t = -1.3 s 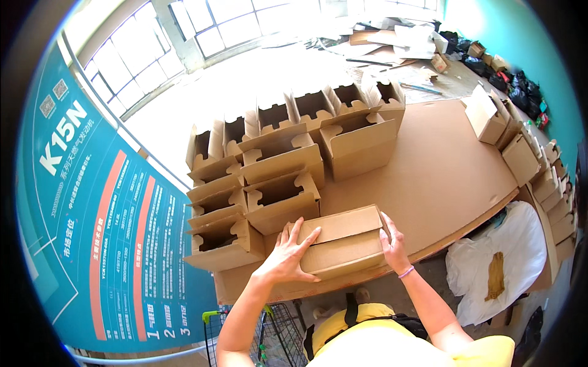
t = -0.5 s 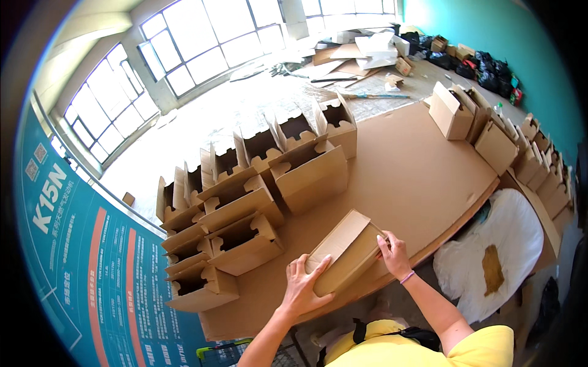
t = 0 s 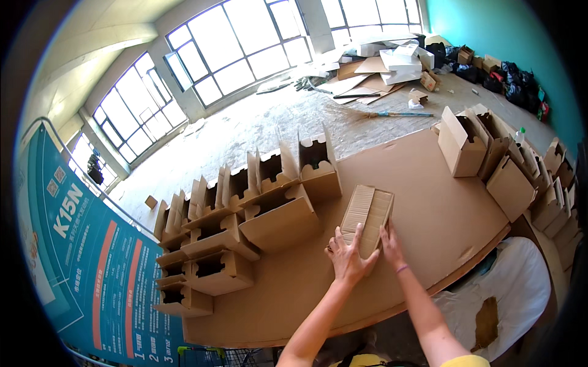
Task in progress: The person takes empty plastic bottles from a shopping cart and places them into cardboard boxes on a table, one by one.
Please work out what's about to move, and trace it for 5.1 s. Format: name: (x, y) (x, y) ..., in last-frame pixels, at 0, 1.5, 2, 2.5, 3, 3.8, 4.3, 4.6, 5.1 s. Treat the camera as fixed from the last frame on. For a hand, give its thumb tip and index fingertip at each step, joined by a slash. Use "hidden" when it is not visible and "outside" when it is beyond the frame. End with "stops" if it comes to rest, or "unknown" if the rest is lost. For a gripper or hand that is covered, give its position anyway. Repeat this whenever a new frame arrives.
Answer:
brown cardboard box: (366, 220) (352, 168) stops
brown cardboard box: (461, 144) (458, 143) (448, 150) (342, 256) (279, 305) (271, 311) (268, 315) (262, 319) (258, 325)
clear plastic bottle with green cap: hidden hidden hidden hidden outside outside outside outside (169, 360)
left hand: (377, 253)/(360, 225) (366, 289)/(359, 271) (346, 321)/(336, 302) (346, 318)/(339, 302) outside outside outside outside outside
right hand: (380, 228)/(390, 216) (447, 154)/(464, 136) (450, 173)/(454, 175) (384, 283)/(383, 276) (329, 321)/(317, 307) (307, 337)/(291, 318) (299, 344)/(291, 325) (291, 349)/(290, 330) (290, 354)/(296, 335)

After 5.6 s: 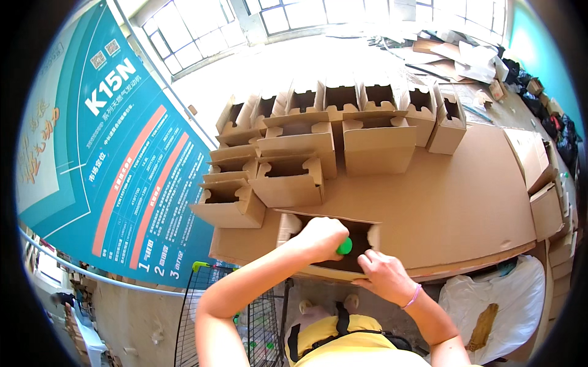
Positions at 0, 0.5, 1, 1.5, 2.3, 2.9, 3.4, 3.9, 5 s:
brown cardboard box: (328, 246) (325, 236) (338, 232) (356, 231) (354, 231) (322, 236) (324, 236) (320, 236) (342, 237)
clear plastic bottle with green cap: (334, 244) (337, 246) hidden hidden hidden (326, 235) (326, 235) (326, 235) hidden
clear plastic bottle with green cap: hidden hidden hidden (266, 354) (224, 334) (286, 208) (332, 253) (318, 243) hidden
left hand: (336, 258)/(337, 243) (331, 243)/(336, 238) (216, 286)/(212, 282) (271, 353)/(270, 346) (224, 322)/(220, 321) (275, 207)/(264, 186) (331, 261)/(333, 257) (285, 257)/(282, 232) (294, 260)/(324, 233)
right hand: (356, 284)/(363, 266) (356, 273)/(364, 260) (374, 267)/(380, 253) (390, 262)/(390, 249) (386, 266)/(385, 251) (363, 267)/(370, 259) (354, 270)/(362, 264) (350, 270)/(359, 241) (377, 256)/(385, 251)

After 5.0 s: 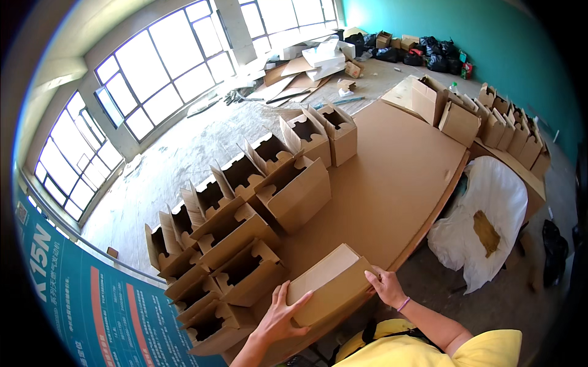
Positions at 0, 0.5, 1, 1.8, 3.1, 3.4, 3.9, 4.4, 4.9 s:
brown cardboard box: (329, 284) (372, 185) (351, 157) stops
brown cardboard box: (459, 122) (459, 122) (459, 122) (448, 132) (325, 281) (327, 290) (320, 291) (337, 285) (315, 300)
clear plastic bottle with green cap: hidden hidden hidden hidden outside outside outside (309, 295) (327, 294)
left hand: (309, 330)/(313, 293) (360, 217)/(359, 181) (338, 187)/(336, 158) (337, 188)/(333, 158) outside outside outside (331, 304)/(303, 283) (328, 301)/(317, 288)
right hand: (366, 274)/(367, 265) (392, 170)/(392, 174) (374, 146)/(370, 151) (453, 150)/(453, 140) (368, 263)/(354, 251) (368, 274)/(362, 264) (358, 285)/(356, 281) (360, 287)/(356, 287) (353, 293)/(350, 291)

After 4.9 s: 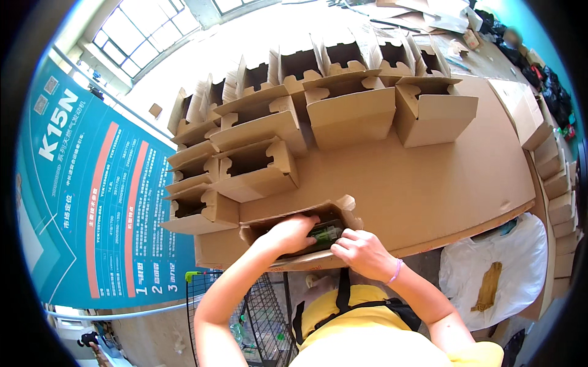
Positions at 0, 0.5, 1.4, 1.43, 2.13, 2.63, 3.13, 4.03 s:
brown cardboard box: (301, 236) (301, 242) (310, 231) (310, 229) (346, 153) (341, 154) (347, 154) (348, 151)
clear plastic bottle with green cap: (319, 236) (306, 239) hidden hidden hidden hidden hidden hidden
left hand: (315, 244)/(314, 222) (289, 267)/(276, 248) (293, 251)/(295, 221) (295, 248)/(299, 218) (325, 169)/(332, 139) (323, 165)/(326, 137) (335, 178)/(337, 150) (413, 257)/(422, 233)
right hand: (341, 255)/(340, 251) (340, 250)/(339, 233) (350, 226)/(360, 220) (353, 224)/(362, 219) (377, 144)/(380, 147) (360, 238)/(373, 223) (458, 242)/(467, 230) (523, 129)/(529, 124)

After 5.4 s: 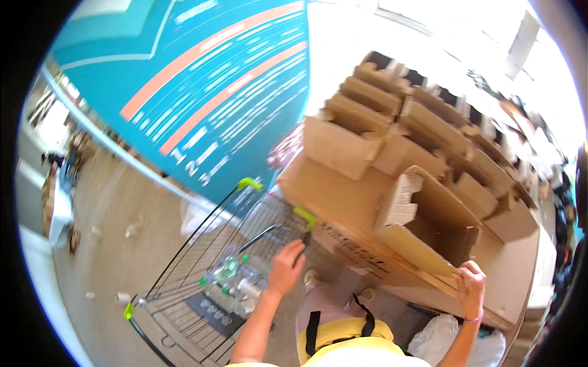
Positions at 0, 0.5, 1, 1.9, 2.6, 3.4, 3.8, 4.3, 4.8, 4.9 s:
brown cardboard box: (428, 225) (408, 210) (409, 211) (452, 233) (461, 221) (431, 217) (425, 221) (427, 223) (433, 227) (434, 225)
clear plastic bottle with green cap: hidden (220, 280) (214, 268) (450, 211) (405, 225) (425, 222) stops
clear plastic bottle with green cap: hidden hidden hidden hidden hidden (222, 291) (222, 291) (226, 291) (235, 262) (234, 240)
left hand: (303, 259)/(302, 247) (235, 280)/(230, 267) (216, 273)/(206, 261) (444, 249)/(460, 203) (392, 221)/(400, 211) (242, 299)/(234, 287) (252, 306)/(249, 305) (257, 310)/(254, 302) (239, 269)/(232, 261) (236, 246)/(228, 233)
right hand: (455, 276)/(458, 275) (460, 256)/(464, 252) (457, 258)/(462, 255) (450, 274)/(452, 274) (448, 263)/(449, 262) (462, 264)/(464, 261) (466, 267)/(466, 262) (466, 269)/(467, 265) (458, 267)/(458, 265) (457, 268)/(457, 266)

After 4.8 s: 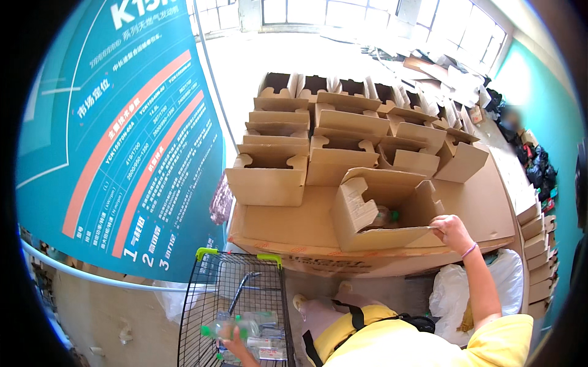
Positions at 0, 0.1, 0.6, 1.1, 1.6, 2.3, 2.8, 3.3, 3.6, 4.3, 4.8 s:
brown cardboard box: (386, 213) (382, 211) (381, 212) (382, 208) (377, 209) (379, 218) (401, 215) (473, 199) (479, 176) (467, 152) (468, 152)
clear plastic bottle with green cap: (231, 329) (219, 314) (411, 190) (392, 223) hidden hidden hidden hidden hidden hidden hidden
left hand: (239, 333)/(228, 329) (223, 317)/(210, 309) (397, 219)/(390, 186) (377, 229)/(372, 211) (355, 242)/(343, 204) (345, 249)/(365, 200) (370, 242)/(388, 197) (472, 225)/(476, 193) (483, 202)/(488, 180) (467, 165)/(467, 149) (469, 164)/(468, 150)
right hand: (429, 229)/(428, 227) (428, 230)/(427, 228) (423, 234)/(420, 231) (424, 239)/(423, 233) (412, 220)/(415, 204) (406, 216)/(409, 212) (435, 218)/(426, 224) (486, 194)/(484, 198) (485, 182)/(478, 180) (513, 189)/(518, 187) (515, 205)/(517, 207)

